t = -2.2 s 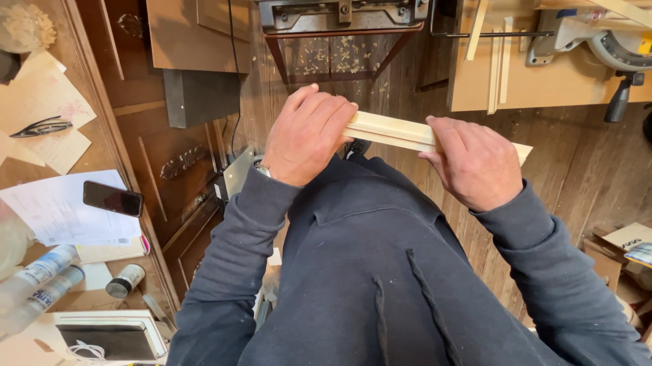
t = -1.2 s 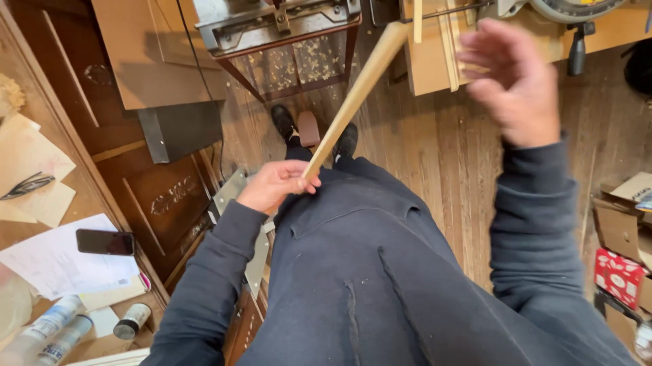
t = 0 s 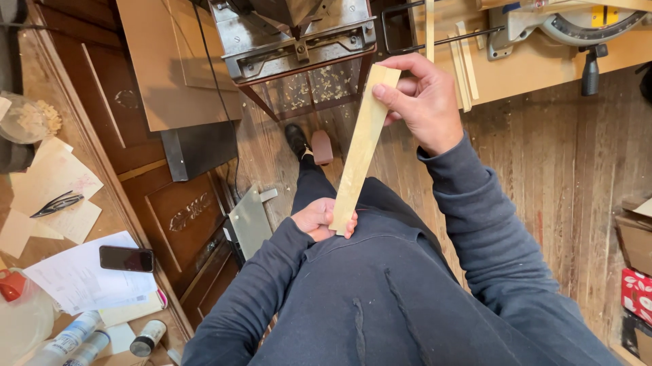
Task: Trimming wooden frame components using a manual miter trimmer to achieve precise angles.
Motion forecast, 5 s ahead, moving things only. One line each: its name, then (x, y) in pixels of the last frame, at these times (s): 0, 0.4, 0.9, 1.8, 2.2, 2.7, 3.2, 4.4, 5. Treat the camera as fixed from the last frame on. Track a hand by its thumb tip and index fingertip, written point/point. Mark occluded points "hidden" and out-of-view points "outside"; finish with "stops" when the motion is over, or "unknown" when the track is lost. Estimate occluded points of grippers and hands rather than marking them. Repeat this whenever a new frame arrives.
short pale wooden frame moulding: (364, 148) (365, 141) (361, 152) (410, 7) (409, 7) (396, 7) (397, 9) (386, 14) (383, 12)
left hand: (325, 215)/(353, 216) (324, 211)/(352, 212) (326, 182)/(325, 168) (362, 11)/(355, 4) (368, 15)/(358, 7) (379, 33)/(347, 8) (375, 38)/(355, 23) (348, 39)/(344, 29) (351, 44)/(343, 31)
right hand: (378, 88)/(380, 66) (381, 79)/(383, 59) (377, 132)/(379, 75) (415, 13)/(431, 13) (410, 19)/(422, 10) (400, 21)/(412, 13) (399, 25)/(413, 14) (393, 26)/(407, 16) (391, 26)/(403, 17)

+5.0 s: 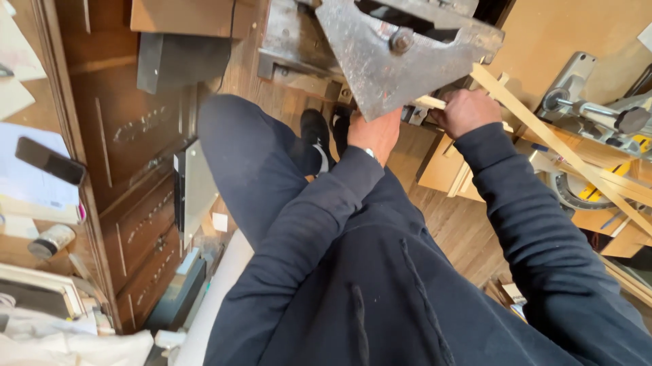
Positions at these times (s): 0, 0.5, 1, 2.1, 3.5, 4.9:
left hand: (388, 113)/(389, 95) (387, 114)/(393, 86) (385, 113)/(391, 81) (389, 110)/(393, 80) (389, 112)/(393, 90) (389, 112)/(394, 86)

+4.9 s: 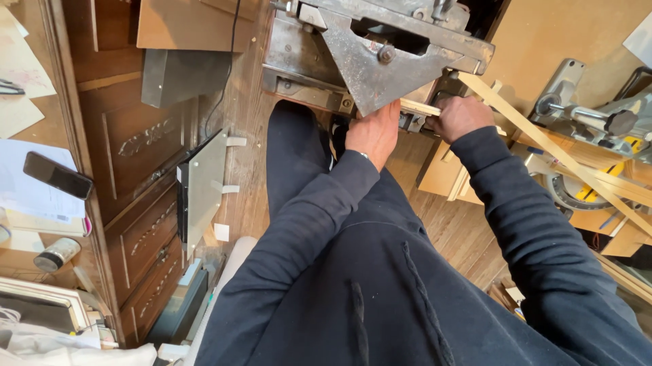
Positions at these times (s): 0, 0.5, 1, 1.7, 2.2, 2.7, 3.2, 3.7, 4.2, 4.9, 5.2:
short pale wooden frame moulding: (430, 111) (429, 111) (425, 112) (429, 113) (430, 114) (427, 110) (426, 110) (426, 110) (495, 162) (487, 169) (492, 182)
left hand: (386, 118)/(390, 93) (386, 117)/(390, 91) (382, 116)/(387, 88) (388, 117)/(390, 105) (386, 117)/(388, 97) (385, 114)/(385, 97) (384, 114)/(387, 93) (379, 109)/(383, 82) (382, 111)/(382, 98) (385, 99)/(378, 93) (384, 98)/(378, 90)
right hand: (428, 121)/(442, 117) (429, 122)/(442, 117) (427, 122)/(442, 119) (427, 123)/(441, 119) (428, 124)/(442, 119) (428, 121)/(439, 116) (428, 119)/(438, 116) (428, 120)/(441, 115) (482, 187)/(488, 192) (456, 186)/(470, 208) (463, 187)/(471, 213)

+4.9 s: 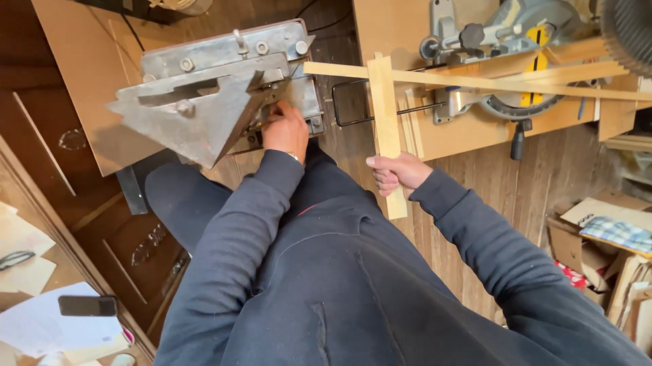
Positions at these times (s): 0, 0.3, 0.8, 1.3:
short pale wooden frame moulding: (387, 134) (395, 143) (406, 193) (370, 195)
left hand: (287, 120)/(280, 118) (289, 119)/(281, 116) (293, 108)/(283, 100) (325, 221)/(332, 211)
right hand: (370, 161)/(392, 173) (374, 159)/(394, 177) (421, 191)/(386, 210) (372, 237)/(367, 237)

